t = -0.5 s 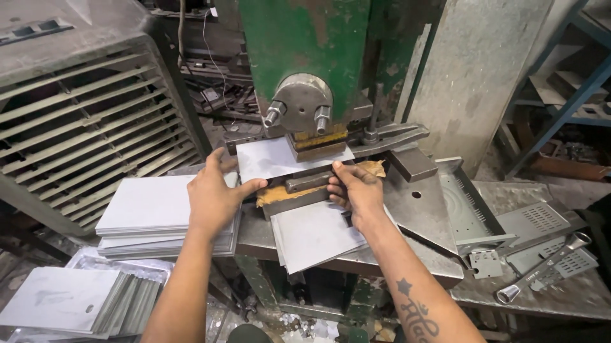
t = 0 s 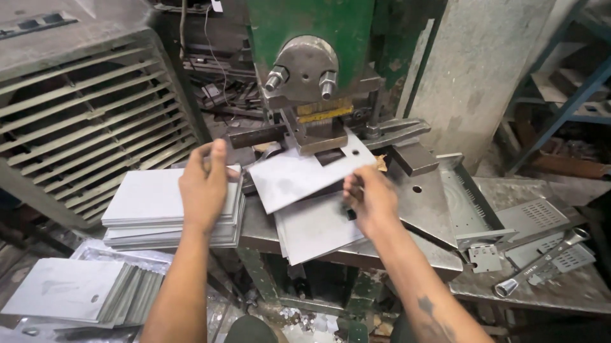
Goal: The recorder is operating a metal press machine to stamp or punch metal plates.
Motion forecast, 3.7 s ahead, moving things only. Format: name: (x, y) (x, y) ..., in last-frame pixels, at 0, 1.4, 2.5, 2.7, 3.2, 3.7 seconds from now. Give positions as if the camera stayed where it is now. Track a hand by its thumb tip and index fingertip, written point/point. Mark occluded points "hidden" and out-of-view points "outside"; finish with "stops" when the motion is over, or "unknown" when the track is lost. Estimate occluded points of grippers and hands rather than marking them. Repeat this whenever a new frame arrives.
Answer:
gray rectangular metal plate: (311, 171) (330, 221) stops
gray rectangular metal plate: (170, 194) (242, 208) (291, 151) stops
left hand: (225, 145)/(217, 147) (227, 149)/(241, 156) (263, 175)/(225, 148) (264, 175)/(223, 145) stops
right hand: (358, 171)/(357, 174) (295, 205)/(293, 210) (328, 159)/(326, 166) stops

